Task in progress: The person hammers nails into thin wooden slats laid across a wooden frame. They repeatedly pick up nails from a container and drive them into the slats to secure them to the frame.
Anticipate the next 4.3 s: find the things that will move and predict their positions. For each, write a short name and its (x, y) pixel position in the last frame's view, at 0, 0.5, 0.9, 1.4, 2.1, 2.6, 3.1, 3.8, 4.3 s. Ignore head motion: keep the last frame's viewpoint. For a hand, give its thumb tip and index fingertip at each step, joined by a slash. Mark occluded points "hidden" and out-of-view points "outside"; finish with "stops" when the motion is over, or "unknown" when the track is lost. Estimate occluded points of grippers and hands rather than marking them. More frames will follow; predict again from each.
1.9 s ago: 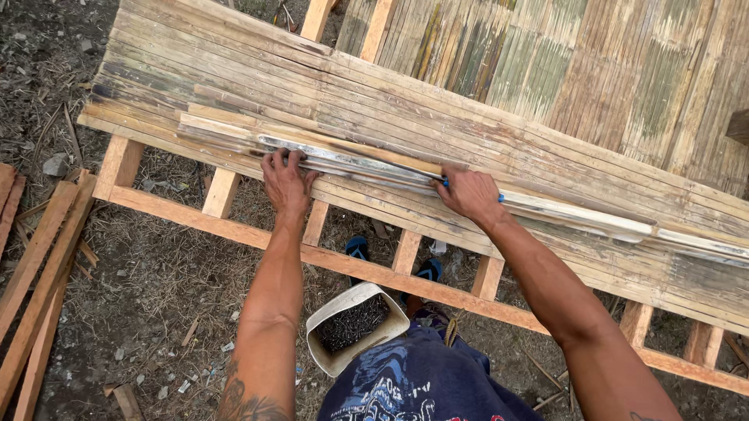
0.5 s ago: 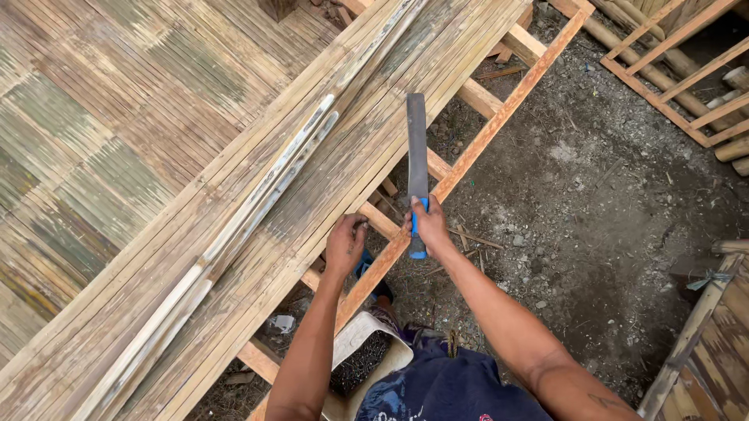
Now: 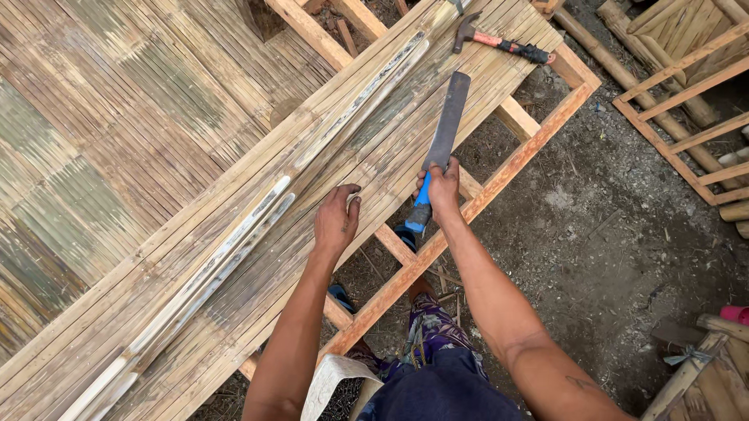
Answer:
machete with blue handle: (440, 150) outside outside outside outside outside stops
claw hammer with taped handle: (499, 43) (499, 43) (499, 43) (499, 43) (499, 43) (499, 43) (499, 43) (499, 43) (492, 80)
bundle of bamboo slats: (281, 199) (331, 155) (348, 142) (358, 128) (356, 136) (350, 153) (347, 157) (339, 132) (326, 133)
left hand: (356, 201)/(355, 191) (342, 159)/(315, 125) (358, 153)/(339, 125) (365, 150)/(342, 124) (377, 145)/(346, 120) (377, 162)/(345, 140) (331, 196)/(304, 170) (349, 173)/(323, 134) (372, 174)/(357, 153)
right hand: (431, 164)/(434, 161) (424, 82)/(446, 57) (423, 70)/(443, 56) (420, 69)/(428, 69) (343, 28)/outside (316, 99)/(306, 82) (379, 149)/(353, 126) (447, 63)/(469, 40) (464, 110)/(465, 88)

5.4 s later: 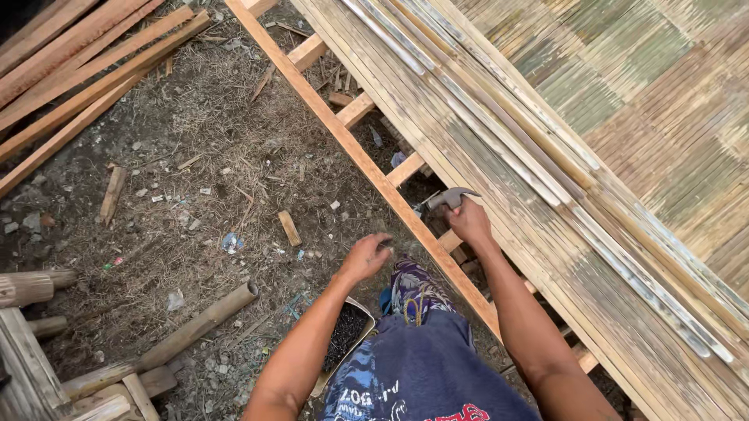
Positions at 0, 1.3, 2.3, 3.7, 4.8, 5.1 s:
claw hammer with taped handle: (462, 216) outside (406, 36) (390, 34) (409, 8) (411, 3)
long bamboo slat: hidden hidden (445, 115) (424, 97) (412, 92) (412, 92)
left hand: (389, 250)/(389, 235) outside (364, 26)/(352, 28) (354, 18)/(364, 11) outside outside
right hand: (443, 208)/(457, 210) (412, 27)/(417, 13) (398, 60)/(411, 54) (387, 70)/(395, 51) (414, 37)/(425, 34) (414, 34)/(426, 28)

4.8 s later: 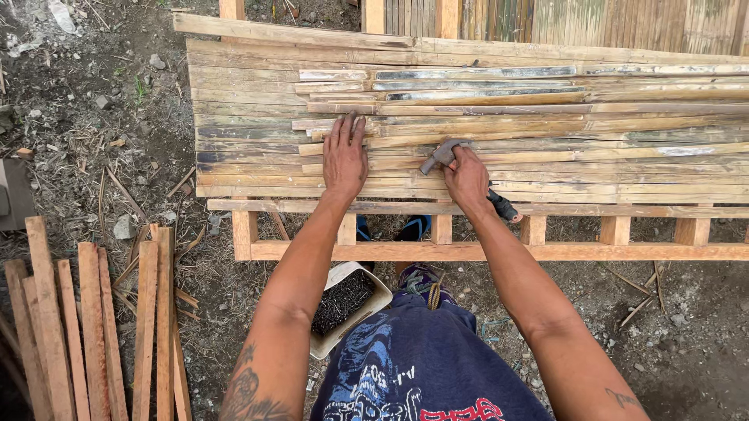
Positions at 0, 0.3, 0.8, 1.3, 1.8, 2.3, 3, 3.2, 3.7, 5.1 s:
bundle of bamboo slats: (527, 115) (527, 115) (535, 113) (536, 115) (534, 117) (538, 104) (531, 114) (530, 114) (529, 117) (529, 102)
left hand: (363, 148)/(361, 118) (363, 123)/(359, 108) (371, 113)/(359, 102) (369, 99)/(370, 75) (372, 100)/(368, 91) (364, 86)/(360, 60) (357, 87)/(360, 70) (365, 106)/(363, 74) (376, 126)/(373, 116) (343, 117)/(338, 92)

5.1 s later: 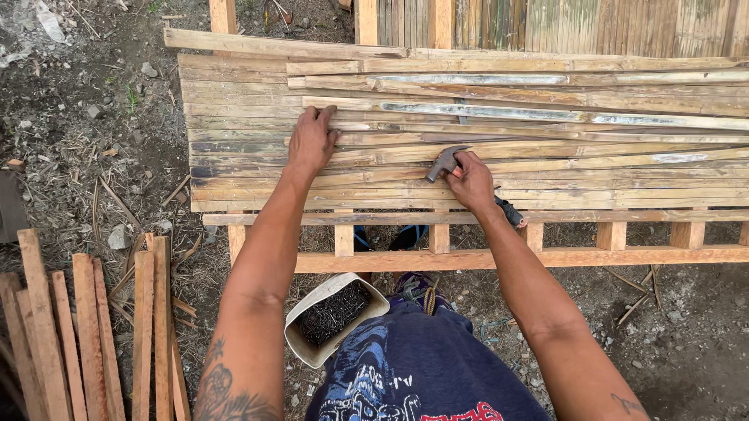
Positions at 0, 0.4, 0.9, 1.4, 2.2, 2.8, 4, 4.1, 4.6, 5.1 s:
claw hammer with taped handle: (477, 187) (486, 191) (477, 199) (478, 197) (468, 192) (463, 187) (505, 193) (495, 210) (467, 233) (451, 217)
bundle of bamboo slats: (527, 115) (522, 113) (546, 105) (543, 101) (538, 108) (538, 129) stops
bamboo slat: hidden hidden hidden hidden hidden (540, 145) (548, 174) (543, 189) (525, 206) (499, 210)
left hand: (341, 133)/(335, 108) (362, 138)/(363, 127) (392, 110)/(393, 85) (376, 92)/(374, 85) (383, 118)/(378, 99) (384, 136)/(380, 119) (447, 181)/(441, 166) (445, 192)/(440, 178) (394, 217)/(400, 200) (375, 208)/(384, 187)
right hand: (441, 173)/(448, 161) (461, 173)/(465, 160) (455, 175)/(462, 163) (455, 174)/(461, 164) (445, 173)/(449, 160) (439, 172)/(445, 159) (539, 162)/(539, 168) (530, 178)/(532, 186) (480, 203)/(484, 208) (439, 189)/(451, 185)

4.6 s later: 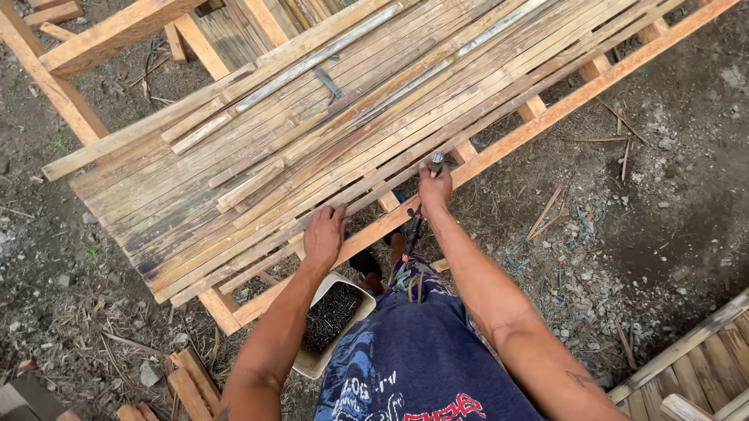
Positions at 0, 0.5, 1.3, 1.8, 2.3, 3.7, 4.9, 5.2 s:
claw hammer with taped handle: (426, 196) (396, 191) (397, 195) (400, 197) (413, 204) (447, 165) (397, 202) (399, 203)
bundle of bamboo slats: (410, 82) (410, 82) (416, 76) (426, 74) (424, 73) (412, 70) stops
bamboo slat: (451, 145) (426, 161) stops
bamboo slat: hidden hidden hidden hidden hidden (466, 130) (440, 164) (448, 168)
left hand: (347, 220)/(344, 202) (325, 221)/(322, 199) (285, 166)/(284, 159) (289, 171)/(282, 151) (280, 162)/(272, 150) (350, 207)/(332, 199) (289, 200)/(284, 188) (251, 187)/(240, 168)
right hand: (421, 164)/(428, 166) (371, 173)/(379, 164) (370, 176)/(378, 168) (370, 176)/(379, 169) (384, 179)/(392, 175) (475, 127)/(472, 127) (379, 182)/(384, 179) (380, 183)/(384, 180)

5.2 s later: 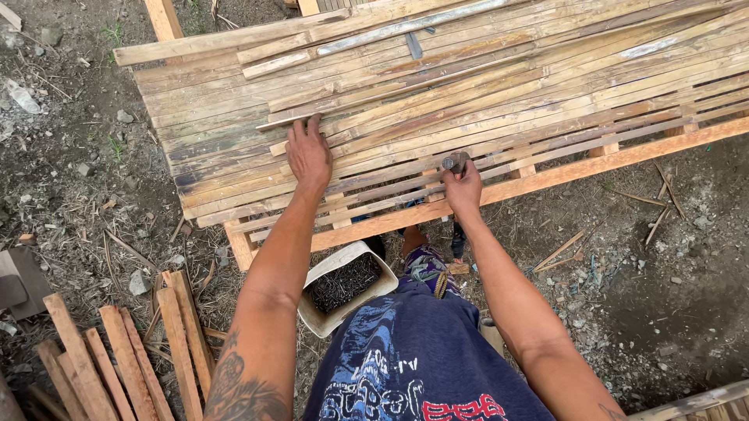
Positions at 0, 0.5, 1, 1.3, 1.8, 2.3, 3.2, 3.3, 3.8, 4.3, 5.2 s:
claw hammer with taped handle: (458, 196) (454, 197) (458, 201) (478, 200) (489, 153) (506, 127) (524, 138) (535, 137) (499, 103) (496, 113) (493, 111)
left hand: (320, 138)/(315, 116) (311, 117)/(312, 112) (338, 136)/(324, 113) (355, 126)/(343, 102) (397, 88)/(391, 76) (404, 90)/(404, 78) (441, 145)/(427, 125) (438, 142)/(423, 118) (425, 129)/(422, 114) (431, 65)/(431, 53) (426, 40)/(424, 33)
right hand: (444, 171)/(449, 170) (439, 172)/(443, 168) (441, 174)/(447, 171) (454, 165)/(464, 165) (457, 133)/(466, 125) (511, 79)/(512, 82) (542, 111)/(548, 113) (555, 106)/(564, 108) (478, 98)/(487, 89) (468, 109)/(475, 95) (463, 104)/(477, 97)

